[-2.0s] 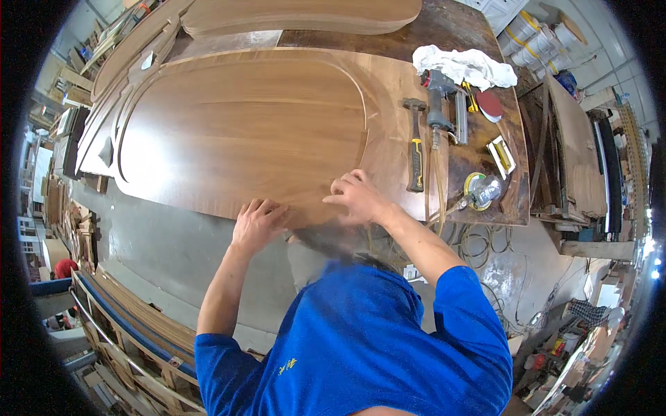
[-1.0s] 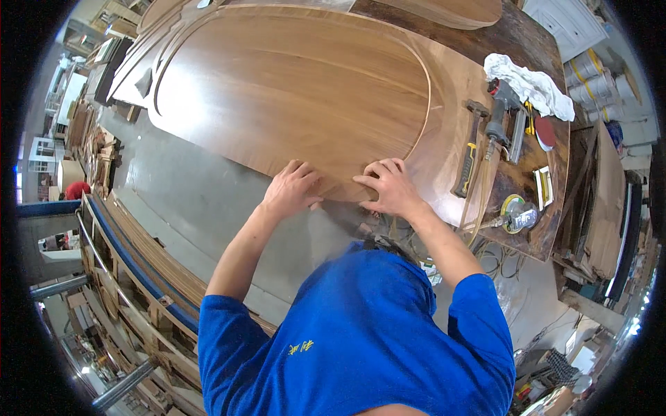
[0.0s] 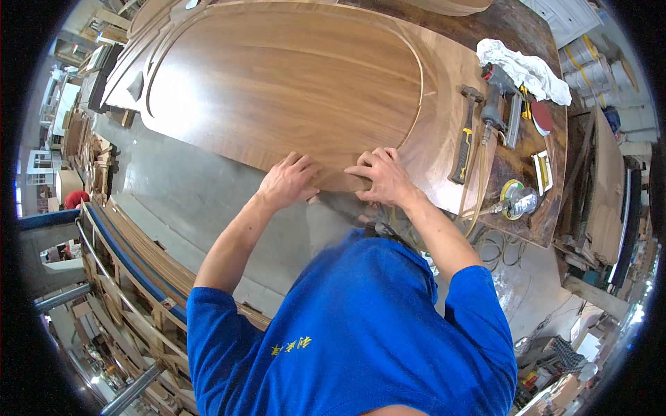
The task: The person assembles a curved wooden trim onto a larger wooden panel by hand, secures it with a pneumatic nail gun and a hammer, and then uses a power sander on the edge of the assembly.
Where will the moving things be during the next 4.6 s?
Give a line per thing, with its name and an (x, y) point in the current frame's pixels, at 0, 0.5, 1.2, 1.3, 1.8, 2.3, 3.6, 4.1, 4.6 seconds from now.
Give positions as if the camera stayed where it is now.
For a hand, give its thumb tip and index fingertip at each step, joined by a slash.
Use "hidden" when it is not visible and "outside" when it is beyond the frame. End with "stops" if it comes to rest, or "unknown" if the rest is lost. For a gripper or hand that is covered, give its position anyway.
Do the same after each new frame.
right hand: (360, 192)/(351, 172) (361, 194)/(349, 172) (398, 164)/(419, 151) (403, 150)/(421, 145) (403, 140)/(420, 136) (449, 131)/(456, 127) (482, 130)/(487, 122) (502, 150)/(513, 148) (501, 109)/(510, 104)

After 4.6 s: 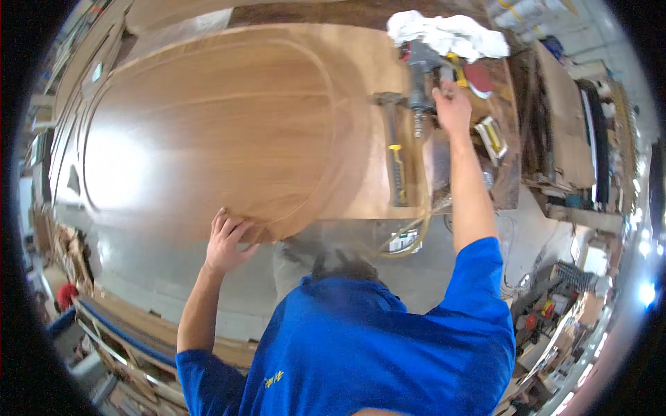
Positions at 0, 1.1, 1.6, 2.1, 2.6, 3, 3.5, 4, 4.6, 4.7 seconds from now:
grey pneumatic nail gun: (426, 75) (344, 249) (300, 249) (291, 252) (292, 252) (326, 247) (423, 248) (428, 120) (437, 122) (437, 122)
hammer with black and yellow handle: (394, 148) (394, 148) (394, 148) (394, 148) (394, 148) (394, 148) (394, 148) (394, 148) (389, 141) (383, 141)
curved wooden trim piece: (323, 200) (324, 200) (323, 199) (325, 198) (325, 197) (319, 194) (323, 204) (339, 196) (333, 190) (326, 187)
left hand: (254, 244)/(249, 224) (265, 241)/(262, 218) (265, 240)/(263, 218) (265, 241)/(264, 220) (265, 242)/(263, 221) (264, 241)/(261, 220) (291, 235)/(280, 216) (350, 187)/(342, 157) (343, 154)/(335, 125) (337, 152)/(328, 123)
right hand: (435, 90)/(445, 82) (329, 267)/(333, 233) (285, 267)/(280, 235) (277, 270)/(275, 242) (276, 268)/(273, 240) (304, 268)/(313, 235) (403, 254)/(417, 234) (411, 110)/(443, 90) (379, 142)/(397, 120) (376, 146)/(389, 121)

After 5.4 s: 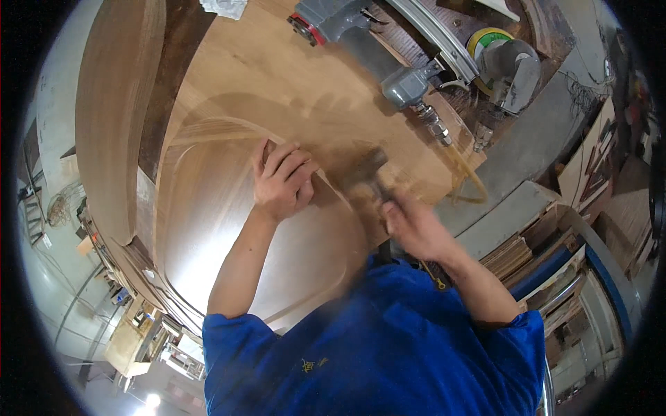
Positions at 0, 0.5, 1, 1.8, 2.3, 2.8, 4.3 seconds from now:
hammer with black and yellow handle: (401, 216) (387, 223) (388, 228) (406, 218) (389, 270) (380, 264) (382, 144)
curved wooden trim piece: (363, 234) (364, 237) (365, 240) (360, 240) (364, 257) (362, 257) (358, 255)
left hand: (302, 174)/(312, 166) (296, 180)/(308, 171) (293, 176)/(303, 167) (287, 170)/(295, 159) (327, 210)/(336, 200) (326, 204)/(333, 199) (352, 292)/(326, 289)
right hand: (386, 204)/(381, 201) (373, 216)/(370, 215) (373, 220)/(372, 223) (396, 206)/(395, 208) (386, 269)/(376, 265) (376, 268)/(371, 268) (367, 272)/(338, 272)

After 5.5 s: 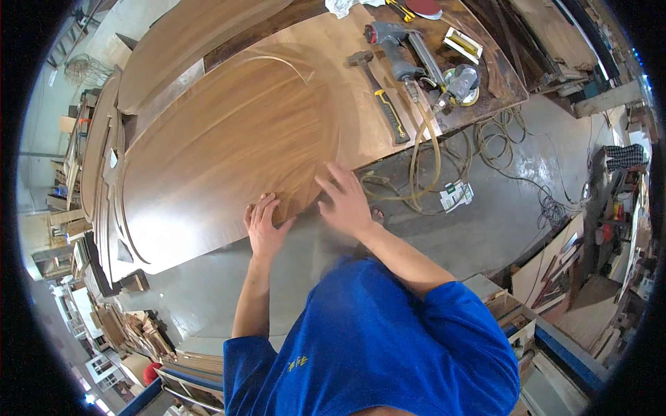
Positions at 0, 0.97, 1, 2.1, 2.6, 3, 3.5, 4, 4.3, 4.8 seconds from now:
hammer with black and yellow handle: (379, 94) (379, 94) (379, 94) (379, 94) (379, 94) (370, 97) (358, 127) (364, 124) (362, 117) (356, 116)
curved wooden trim piece: (329, 177) (330, 171) (329, 173) (325, 168) (338, 153) (332, 157) (332, 153) (334, 147) (336, 145) (333, 151)
left hand: (292, 219)/(277, 201) (287, 220)/(272, 202) (288, 219)/(274, 201) (312, 160)/(297, 142) (331, 115)/(305, 95) (327, 118)/(299, 104) (325, 119)/(301, 105) (328, 118)/(305, 100) stops
right hand: (320, 205)/(318, 177) (324, 204)/(330, 162) (324, 203)/(330, 162) (331, 202)/(330, 172) (338, 192)/(336, 172) (368, 107)/(372, 83) (348, 113)/(342, 125) (352, 114)/(348, 124) (352, 105)/(349, 117) (346, 103)/(343, 120)

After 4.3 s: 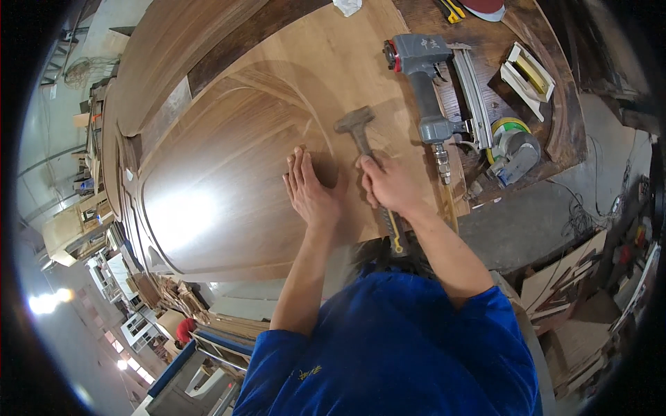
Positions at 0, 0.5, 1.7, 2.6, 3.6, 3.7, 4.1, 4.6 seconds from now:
hammer with black and yellow handle: (376, 177) (367, 179) (363, 138) (372, 98) (372, 98) (371, 100) (381, 179) (367, 199)
curved wooden trim piece: (342, 216) (338, 222) (334, 228) (336, 230) (336, 222) (335, 221) (335, 224) (333, 227)
left hand: (339, 171)/(306, 151) (335, 172)/(303, 153) (328, 173)/(297, 153) (319, 168)/(295, 149) (332, 168)/(296, 147) stops
right hand: (364, 161)/(361, 171) (356, 159)/(352, 180) (352, 118)/(357, 113) (325, 180)/(327, 158) (370, 116)/(372, 92) (364, 117)/(368, 85) (375, 166)/(368, 168) (363, 193)/(354, 193)

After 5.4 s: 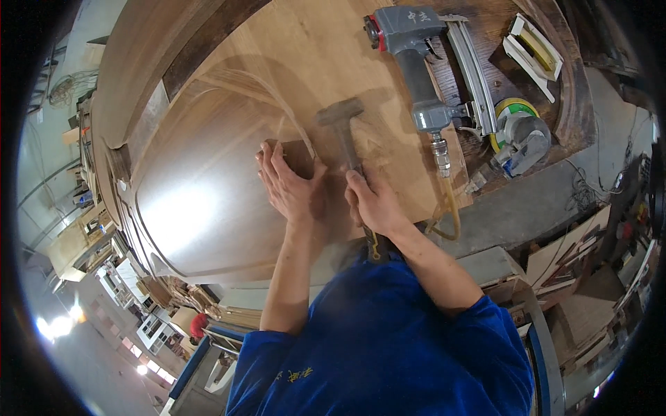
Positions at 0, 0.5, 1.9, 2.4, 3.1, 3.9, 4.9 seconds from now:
grey pneumatic nail gun: (423, 68) (423, 68) (423, 68) (423, 68) (423, 68) (427, 52) (332, 199)
hammer with black and yellow handle: (359, 182) (366, 166) (360, 95) (360, 95) (362, 91) (355, 93) (355, 93)
curved wooden trim piece: (329, 229) (325, 228) (309, 222) (309, 232) (306, 233) (308, 231) (312, 240)
left hand: (315, 162)/(277, 144) (312, 163)/(276, 145) (295, 154)/(303, 148) (295, 155)/(304, 149) (300, 152)/(309, 142) (305, 157)/(313, 144) (311, 139)/(315, 133)
right hand: (345, 175)/(340, 185) (357, 159)/(349, 161) (313, 183)/(315, 157) (309, 187)/(312, 168) (367, 120)/(369, 100) (405, 63)/(437, 15) (309, 212)/(314, 186)

